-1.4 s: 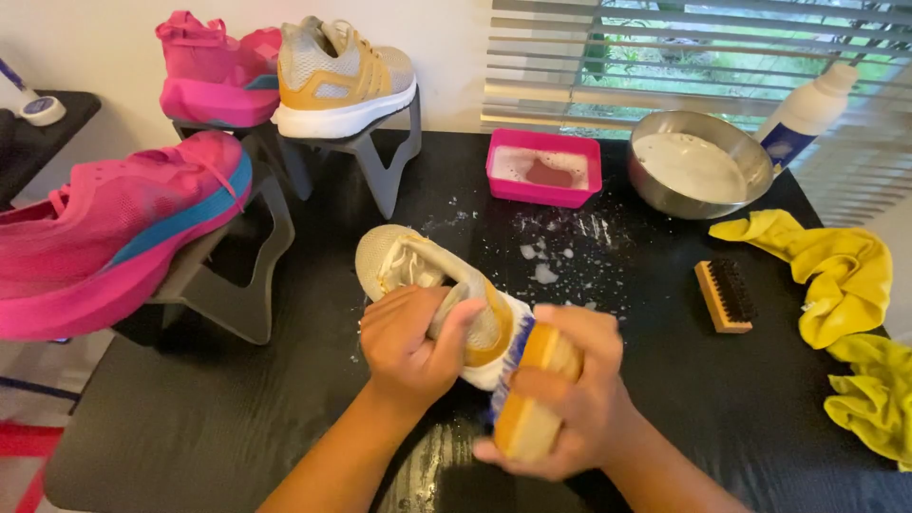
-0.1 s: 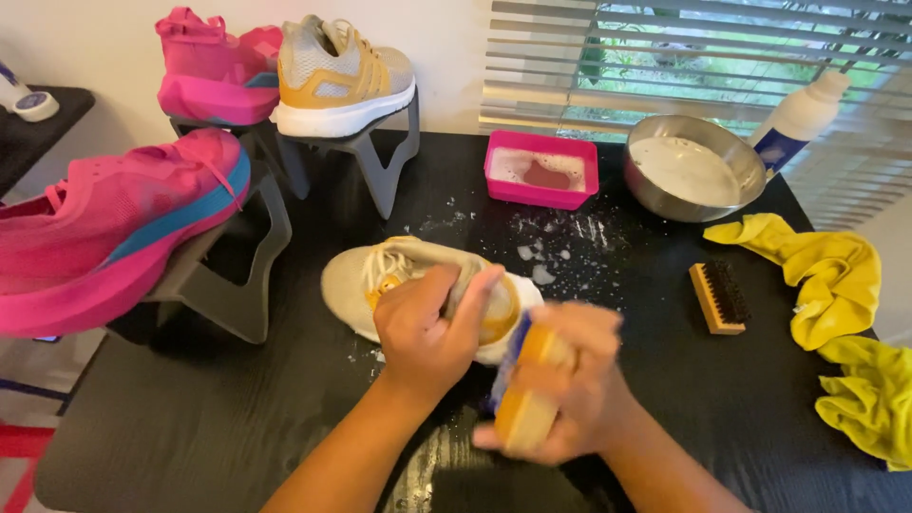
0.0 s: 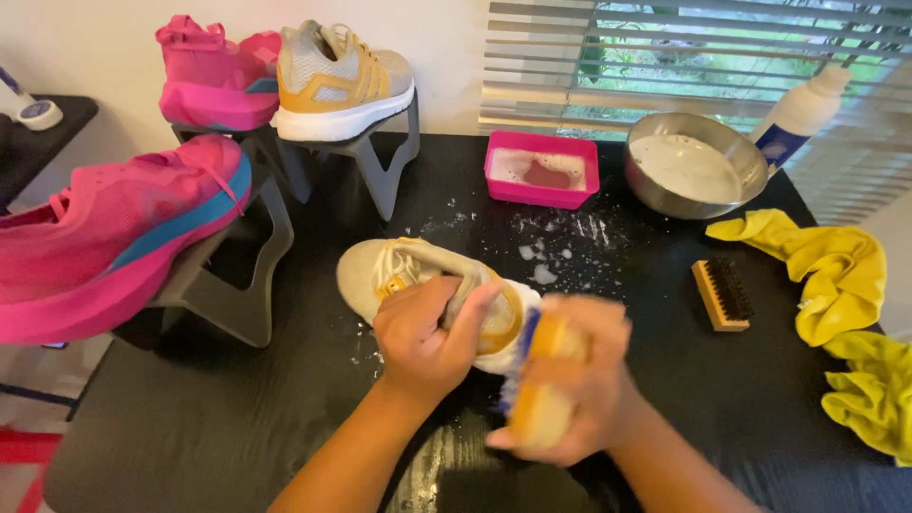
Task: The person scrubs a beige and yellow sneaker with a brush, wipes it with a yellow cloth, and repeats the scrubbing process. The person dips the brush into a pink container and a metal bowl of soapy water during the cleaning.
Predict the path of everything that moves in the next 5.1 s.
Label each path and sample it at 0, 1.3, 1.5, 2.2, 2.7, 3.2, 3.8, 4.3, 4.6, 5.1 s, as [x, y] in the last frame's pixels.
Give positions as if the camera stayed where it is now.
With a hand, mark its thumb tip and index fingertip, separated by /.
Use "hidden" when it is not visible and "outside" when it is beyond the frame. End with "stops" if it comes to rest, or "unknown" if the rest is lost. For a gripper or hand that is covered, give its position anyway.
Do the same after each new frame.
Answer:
beige and yellow sneaker: [435, 299] [461, 313] [463, 311] [438, 297] [435, 294] [436, 277] [445, 286] [444, 274] [441, 268] [444, 262]
wooden brush with blue bristles: [539, 380] [594, 342] [589, 300] [587, 307] [581, 324] [518, 353] [616, 276] [596, 291] [562, 311] [589, 284]
left hand: [492, 284]/[462, 317] [479, 325]/[469, 328] [473, 320]/[464, 336] [472, 289]/[458, 309] [479, 279]/[463, 289] [498, 239]/[458, 292] [553, 290]/[542, 270] [528, 303]/[501, 270] [528, 283]/[494, 266] [532, 271]/[499, 262]
right hand: [493, 443]/[526, 373] [597, 394]/[576, 328] [549, 298]/[572, 284] [529, 345]/[565, 292] [514, 379]/[560, 307] [464, 387]/[502, 348] [561, 280]/[628, 245] [555, 294]/[597, 268] [530, 346]/[556, 295] [557, 293]/[601, 268]

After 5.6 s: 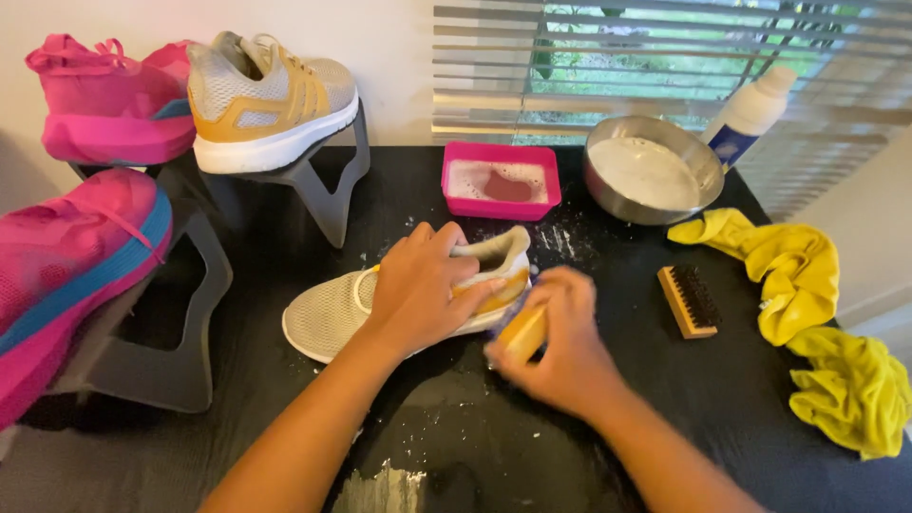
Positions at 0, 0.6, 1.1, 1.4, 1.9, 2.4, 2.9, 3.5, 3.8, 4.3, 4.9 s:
beige and yellow sneaker: [406, 299] [405, 306] [416, 327] [417, 343] [389, 352] [395, 354] [406, 352] [375, 337] [362, 327] [351, 331] [363, 336]
wooden brush with blue bristles: [523, 331] [595, 287] [585, 304] [581, 332] [540, 353] [520, 364] [513, 304] [514, 335] [491, 354] [487, 349] [494, 386]
left hand: [498, 286]/[463, 288] [483, 333]/[458, 311] [532, 342]/[496, 336] [459, 355]/[412, 383] [403, 364]/[373, 399] [379, 376]/[363, 398] [395, 371]/[366, 399] [385, 347]/[361, 384] [381, 332]/[362, 373] [373, 324]/[353, 370] [401, 336]/[368, 383]
right hand: [492, 357]/[531, 315] [562, 301]/[610, 269] [553, 317]/[595, 283] [561, 351]/[567, 309] [520, 387]/[518, 329] [515, 398]/[482, 359] [475, 324]/[496, 301] [463, 379]/[483, 311] [437, 404]/[462, 339] [423, 399]/[445, 378] [460, 474]/[465, 416]

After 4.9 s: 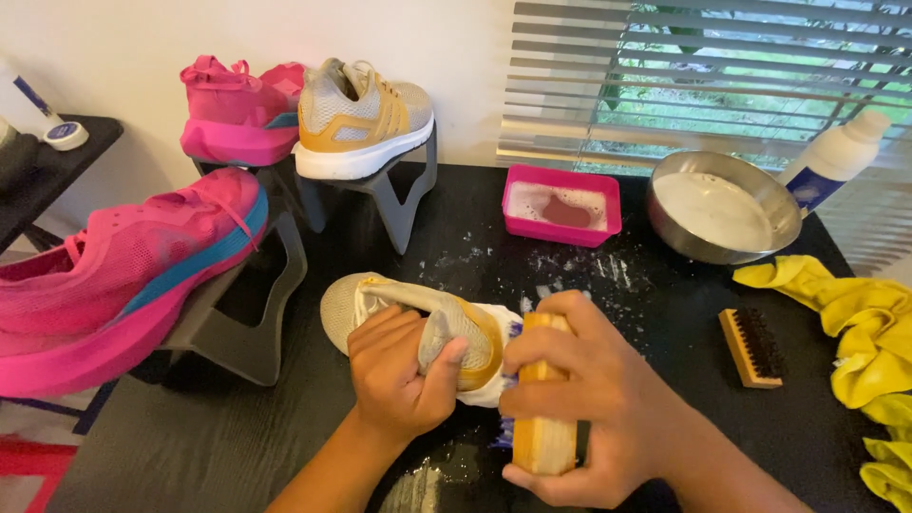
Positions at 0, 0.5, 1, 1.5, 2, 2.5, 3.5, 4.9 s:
beige and yellow sneaker: [423, 332] [428, 333] [402, 322] [437, 345] [461, 353] [477, 359] [464, 347] [417, 333]
wooden brush with blue bristles: [540, 395] [587, 303] [529, 368] [572, 354] [593, 362] [570, 327] [601, 351] [598, 308]
left hand: [457, 336]/[422, 376] [459, 333]/[426, 370] [424, 303]/[407, 354] [448, 351]/[414, 390] [478, 378]/[437, 395] [466, 388]/[433, 403] [463, 372]/[428, 395] [446, 329]/[413, 373]
right hand: [500, 472]/[509, 420] [530, 320]/[553, 293] [471, 427]/[494, 395] [541, 376]/[537, 341] [576, 384]/[558, 365] [536, 339]/[548, 330] [621, 370]/[568, 356] [525, 314]/[562, 301]

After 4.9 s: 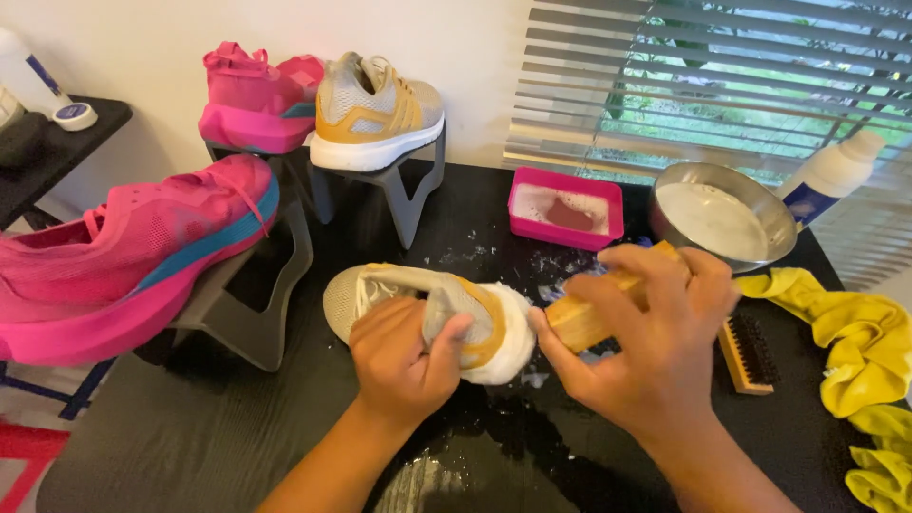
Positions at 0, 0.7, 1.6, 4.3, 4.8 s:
beige and yellow sneaker: [430, 319] [480, 351] [475, 356] hidden hidden
wooden brush with blue bristles: [606, 302] [569, 315] [572, 333] [745, 436] [745, 436]
yellow cloth: [848, 332] [848, 332] [848, 332] [848, 332] [832, 318]
left hand: [459, 315]/[423, 358] [495, 384]/[449, 393] [490, 370]/[447, 390] unknown
right hand: [535, 306]/[571, 294] [542, 311]/[546, 313] [548, 335]/[549, 340] [907, 450]/outside [827, 344]/[894, 319]

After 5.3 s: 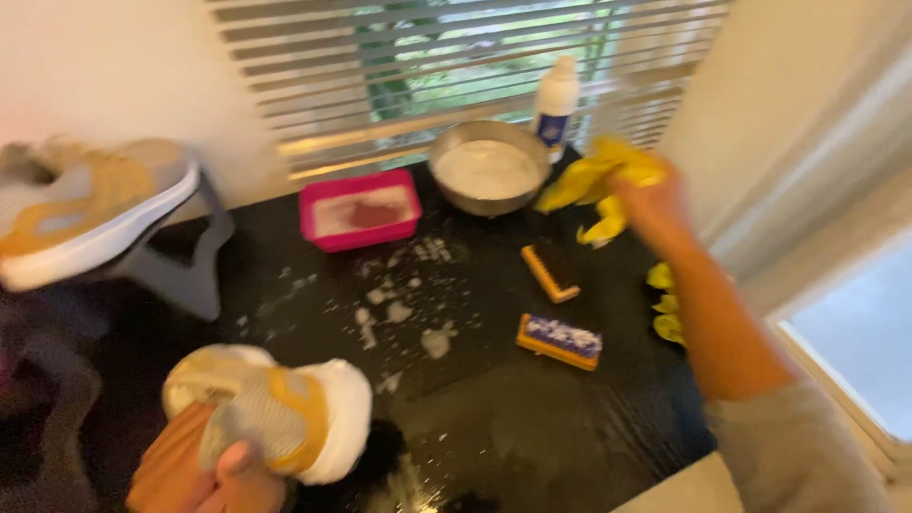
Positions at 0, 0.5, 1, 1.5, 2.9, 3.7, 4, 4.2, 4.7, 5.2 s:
beige and yellow sneaker: [264, 410] [238, 461] [238, 441] [200, 419] [165, 460] [201, 445] [118, 419] [115, 415] [146, 390] [66, 416]
yellow cloth: [601, 185] [428, 290] [365, 345] [289, 430] [278, 399] [260, 360] [87, 499] [127, 479] [217, 451] [222, 501]
left hand: [230, 458]/[258, 459] outside [215, 470]/[214, 499] [192, 423]/[196, 496] [109, 482]/outside [112, 463]/outside [79, 449]/[127, 509] [69, 434]/[145, 474] [64, 408]/[143, 388] outside/[40, 414]
right hand: [616, 180]/[624, 170] [430, 255]/[415, 262] [371, 349]/[342, 340] outside/[272, 490] [272, 304]/[249, 308] [243, 353]/[235, 346] [184, 507]/[143, 483] [183, 499]/[147, 494] [218, 510]/[196, 498] [264, 452]/[221, 502]

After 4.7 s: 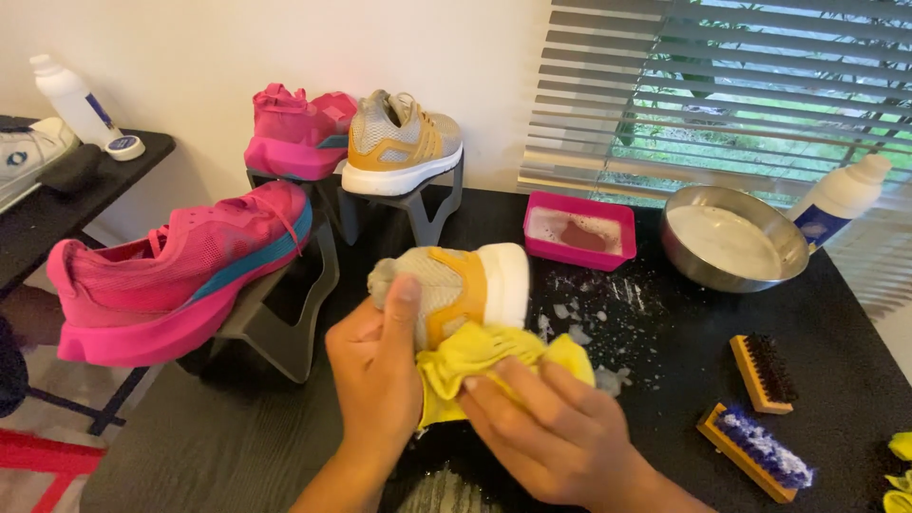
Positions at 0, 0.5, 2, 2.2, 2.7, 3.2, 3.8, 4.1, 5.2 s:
beige and yellow sneaker: [449, 296] [391, 288] [508, 345] [495, 343] [488, 296] [487, 285] [481, 334] [471, 303] [464, 320]
yellow cloth: [492, 368] [452, 408] [566, 321] [554, 331] [660, 266] [427, 440] [592, 257] [483, 404] [879, 372]
left hand: [409, 283]/[440, 294] [332, 281]/[371, 279] [479, 317]/[490, 314] [518, 340]/[494, 324] [416, 320]/[411, 338] [417, 320]/[408, 339] [409, 340]/[399, 352] [379, 318]/[374, 335] [410, 325]/[399, 344]
right hand: [477, 413]/[460, 394] [486, 389]/[454, 408] [572, 302]/[550, 283] [562, 308]/[541, 312] [682, 241]/[663, 225] [475, 436]/[456, 431] [596, 277]/[603, 257] [487, 411]/[499, 397] [880, 347]/[885, 322]

